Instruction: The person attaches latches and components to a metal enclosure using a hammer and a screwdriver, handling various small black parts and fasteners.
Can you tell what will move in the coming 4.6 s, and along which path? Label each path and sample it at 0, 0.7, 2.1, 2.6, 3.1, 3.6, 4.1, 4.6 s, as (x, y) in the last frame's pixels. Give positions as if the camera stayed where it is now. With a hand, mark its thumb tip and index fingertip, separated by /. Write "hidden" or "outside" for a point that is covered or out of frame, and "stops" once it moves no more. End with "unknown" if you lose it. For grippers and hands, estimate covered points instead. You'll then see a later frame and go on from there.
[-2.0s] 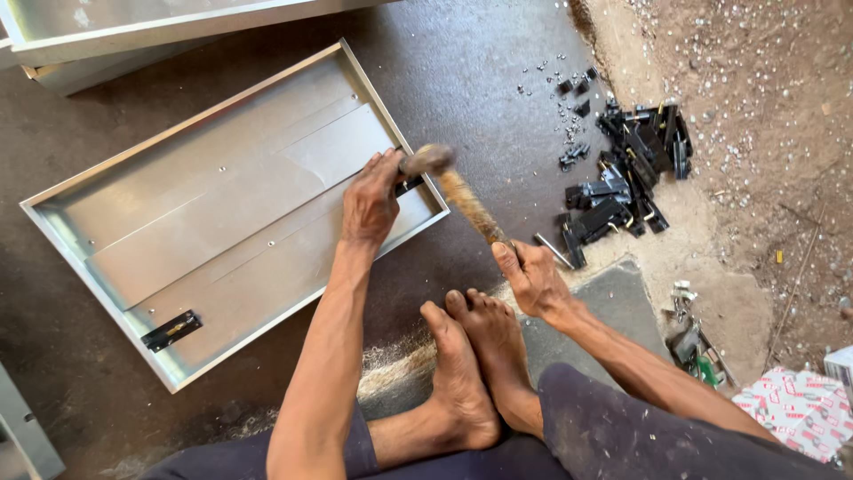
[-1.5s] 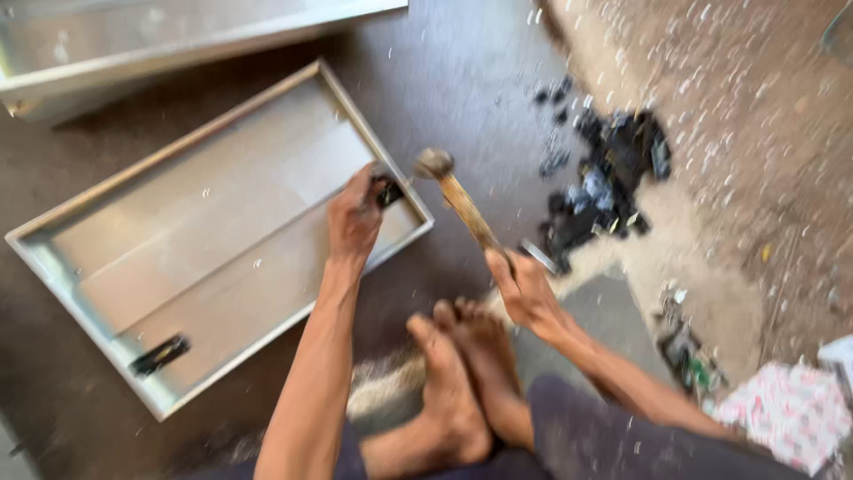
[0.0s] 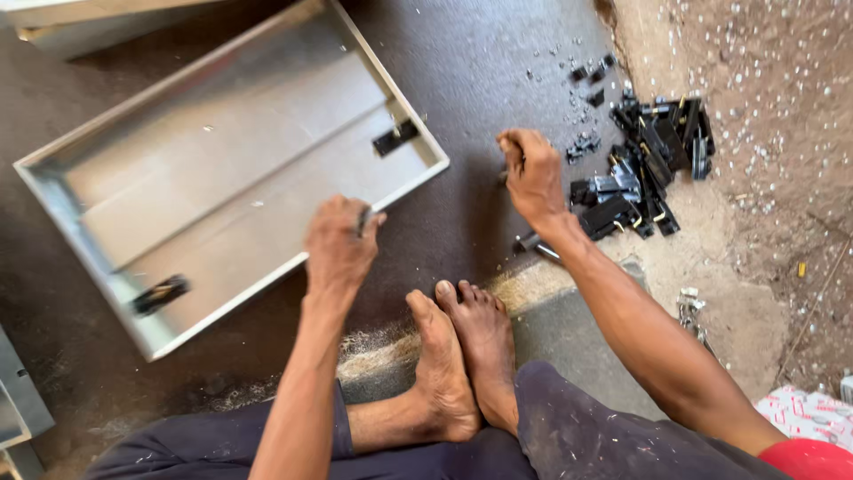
wooden-handled hammer: hidden (562, 220) (562, 220) (558, 203) (461, 188) (453, 186) (439, 183) (468, 139)
left hand: (383, 218)/(368, 220) (384, 199)/(362, 191) (390, 202)/(368, 196) (386, 211)/(373, 205) (390, 213)/(379, 209) (393, 213)/(384, 205) (389, 177)/(375, 161) (386, 127)/(364, 116)
right hand: (505, 138)/(505, 138) (427, 195)/(440, 151) (450, 182)/(460, 148) (591, 247)/(607, 247) (504, 242)/(507, 253) (499, 237)/(509, 262) (494, 235)/(492, 246) (517, 222)/(512, 234)

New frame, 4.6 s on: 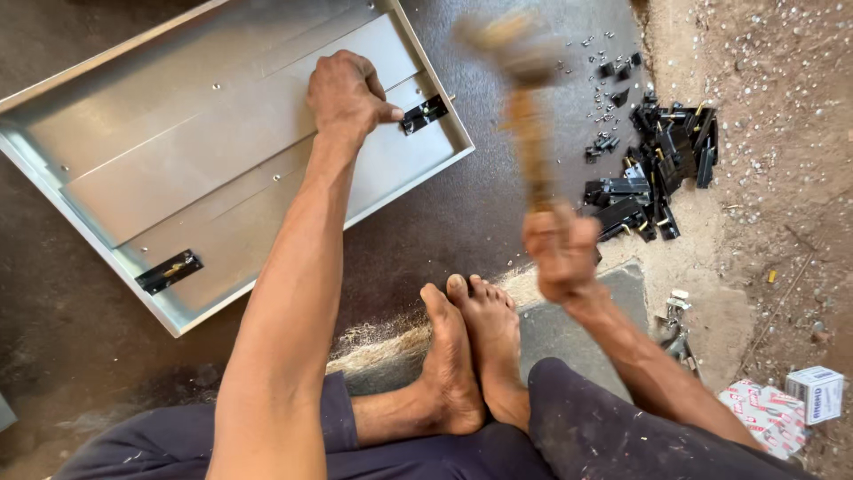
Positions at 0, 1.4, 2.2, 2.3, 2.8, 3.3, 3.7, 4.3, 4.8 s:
wooden-handled hammer: (530, 140) (538, 155) (567, 146) (581, 158) (581, 158) (528, 149) (482, 193) (513, 194) (513, 194)
shallow sheet-metal panel: (233, 147) (233, 147) (227, 143) (225, 152) (224, 149) (214, 160) (220, 158) (230, 139) outside
left hand: (401, 115)/(379, 102) (408, 106)/(380, 100) (380, 174)/(356, 194) (394, 162)/(362, 191) (392, 152)/(370, 178) (350, 194)/(345, 215) (363, 188)/(354, 213) (324, 213)/(336, 245) (65, 335)/outside
right hand: (543, 223)/(532, 235) (558, 208)/(566, 229) (504, 171)/(525, 137) (499, 177)/(510, 151) (439, 200)/(439, 177) (534, 177)/(543, 176) (511, 225)/(492, 227) (381, 247)/(376, 218) (264, 361)/(219, 352)

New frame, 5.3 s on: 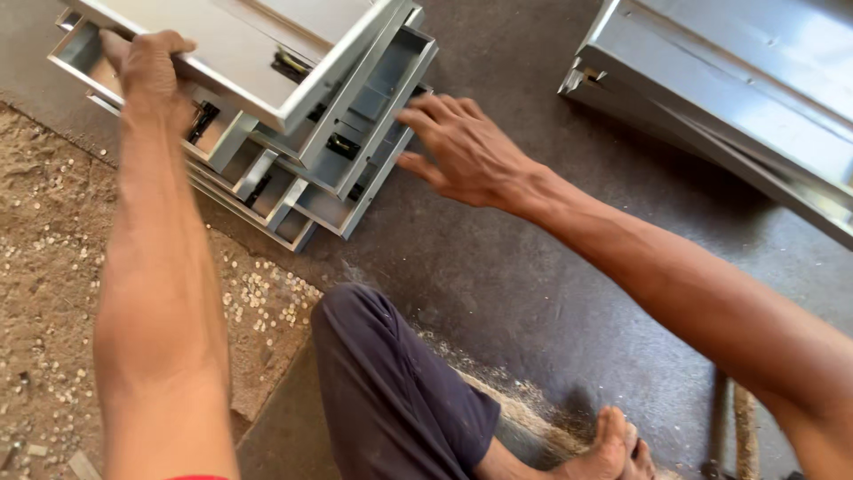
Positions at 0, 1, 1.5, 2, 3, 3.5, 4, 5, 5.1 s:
shallow sheet-metal panel: (260, 27) (447, 129) hidden hidden hidden hidden hidden hidden hidden
shallow sheet-metal panel: (740, 80) (680, 215) (550, 264) (566, 297) (542, 292) stops
black latch with brass pin: hidden hidden hidden hidden (837, 396) (755, 332) (789, 327) (786, 318) (785, 316)
left hand: (185, 50)/(116, 2) (615, 300)/(632, 285) (576, 376)/(562, 365) (652, 436)/(649, 425) (651, 351)/(674, 345) (623, 314)/(644, 299) (648, 325)/(657, 305) (655, 320)/(664, 306) (656, 319)/(665, 306)
right hand: (397, 165)/(400, 108) (645, 322)/(639, 293) outside/(821, 459) outside (821, 445)/(821, 441) (824, 415)/(832, 413) (806, 383)/(806, 375) (690, 339)/(699, 340) (715, 373)/(733, 368)

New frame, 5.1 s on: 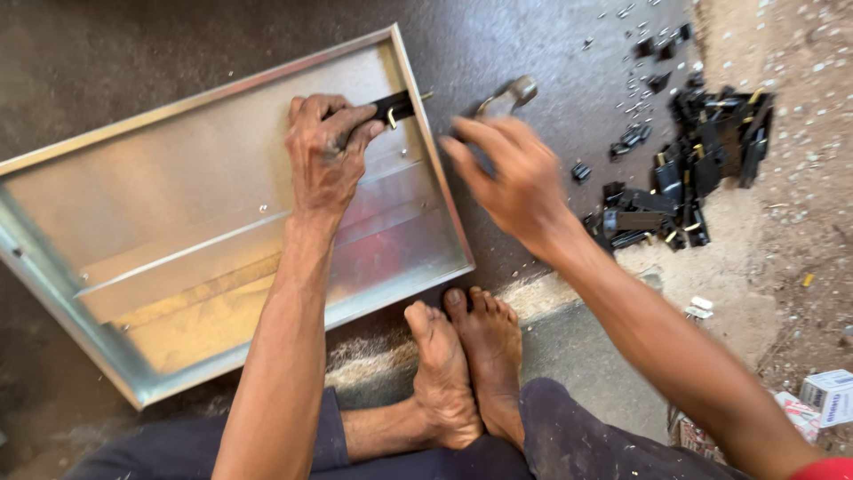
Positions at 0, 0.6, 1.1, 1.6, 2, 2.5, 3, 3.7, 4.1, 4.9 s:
wooden-handled hammer: (513, 113) (513, 164) (478, 149) (587, 127) (651, 120) (661, 134) (619, 105) (518, 136) (592, 175) (573, 118)
black latch with brass pin: (391, 108) (387, 126) (383, 126) (408, 121) stops
slim steel punch: hidden hidden hidden hidden hidden (374, 61) (415, 69) (395, 65) (611, 58) (611, 58)
thick dark steel punch: hidden hidden hidden (536, 202) (536, 202) (536, 202) (536, 202) hidden hidden (404, 66)
left hand: (380, 127)/(373, 106) (389, 125)/(381, 110) (390, 120)/(382, 119) (407, 147)/(410, 130) (571, 270)/(573, 266) (393, 76)/(397, 63) (410, 81)/(415, 60) (405, 71)/(412, 60) (550, 252)/(555, 232) (391, 76)/(401, 47)
right hand: (459, 151)/(474, 126) (539, 236)/(533, 230) (507, 203)/(512, 223) (597, 199)/(590, 229) (648, 200)/(624, 227) (657, 214)/(640, 247) (631, 208)/(609, 237) (558, 202)/(567, 237) (608, 230)/(609, 258) (601, 216)/(578, 226)

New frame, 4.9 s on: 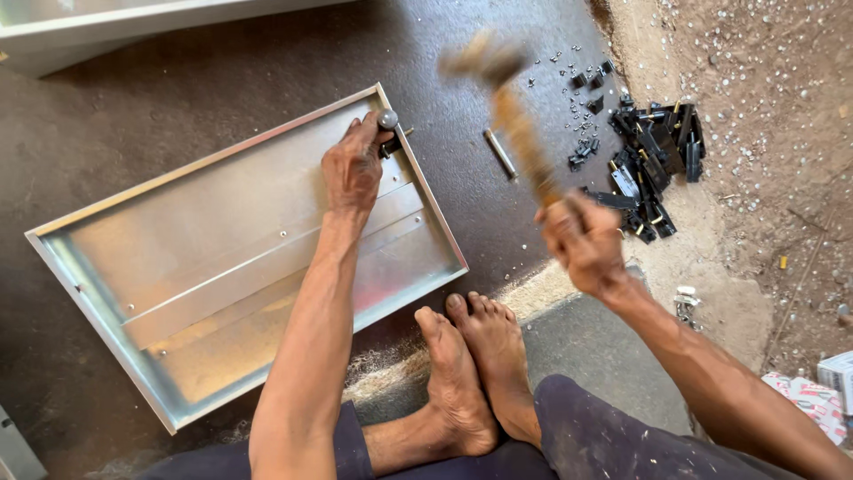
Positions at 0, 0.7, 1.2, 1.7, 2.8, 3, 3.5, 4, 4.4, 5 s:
wooden-handled hammer: (522, 140) (486, 153) (538, 231) (557, 240) (557, 240) (557, 240) (528, 203) (443, 198) (468, 187) (461, 175)
shallow sheet-metal panel: (251, 256) (251, 256) (251, 256) (251, 256) (254, 293) (271, 273) (267, 260) (256, 250) stops
black latch with brass pin: (389, 144) (389, 144) (395, 148) (388, 146) (367, 149) (367, 149) (367, 149) (378, 131) (380, 129) (383, 138)
thick dark steel punch: (386, 123) (393, 121) (526, 270) stops
left hand: (377, 132)/(382, 110) (382, 129)/(384, 108) (391, 159)/(374, 147) (378, 164)/(367, 146) (362, 319)/(357, 330) (399, 319)/(389, 321) (345, 139)/(302, 107) (372, 140)/(317, 65) (371, 134)/(322, 70) (369, 141)/(317, 70)
right hand: (562, 214)/(548, 228) (517, 206)/(524, 230) (579, 224)/(591, 223) (582, 116)/(585, 115) (458, 196)/(454, 166) (541, 239)/(568, 200) (560, 261)/(563, 253) (484, 239)/(497, 259) (502, 240)/(513, 266) (501, 235)/(505, 257)

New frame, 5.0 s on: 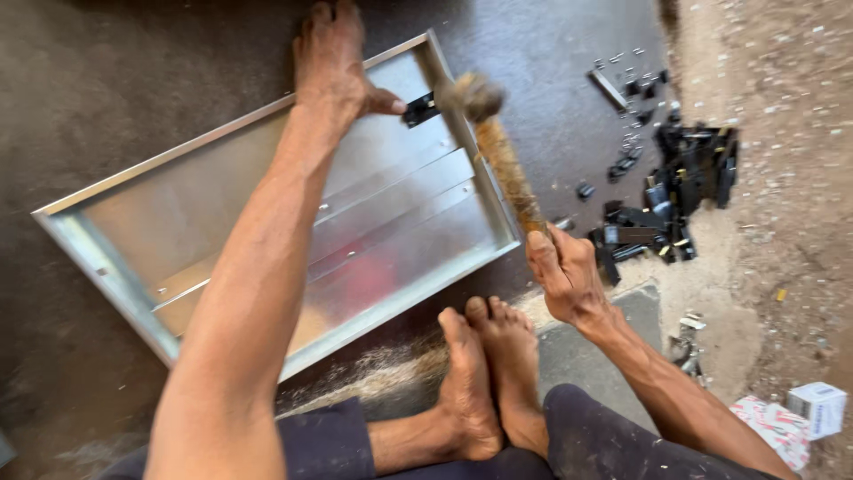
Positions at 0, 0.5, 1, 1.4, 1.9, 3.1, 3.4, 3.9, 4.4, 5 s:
wooden-handled hammer: (507, 167) (638, 128) (692, 121) (745, 59) (572, 191) (562, 245) (555, 247) (566, 238) (568, 246) (541, 224)
black latch with brass pin: (422, 109) (429, 107) (426, 99) (425, 90) (423, 91) (376, 94) (412, 123) stops
green-handled screwdriver: hidden hidden hidden hidden hidden (683, 396) (683, 396) (683, 396) (690, 359) (342, 156)
left hand: (401, 109)/(354, 14) (402, 110)/(347, 13) (399, 105)/outside (399, 91)/outside (412, 89)/(379, 77) (373, 88)/(339, 108) (412, 108)/(367, 115) (510, 229)/(477, 225) (565, 297)/(561, 285) (359, 150)/(360, 151)
right hand: (542, 239)/(536, 260) (593, 227)/(564, 248) (625, 221)/(583, 215) (646, 201)/(594, 220) (587, 245)/(583, 274) (587, 293)/(601, 284) (578, 292)/(591, 279) (573, 292)/(588, 278) (694, 366)/(702, 353) (546, 287)/(567, 256)

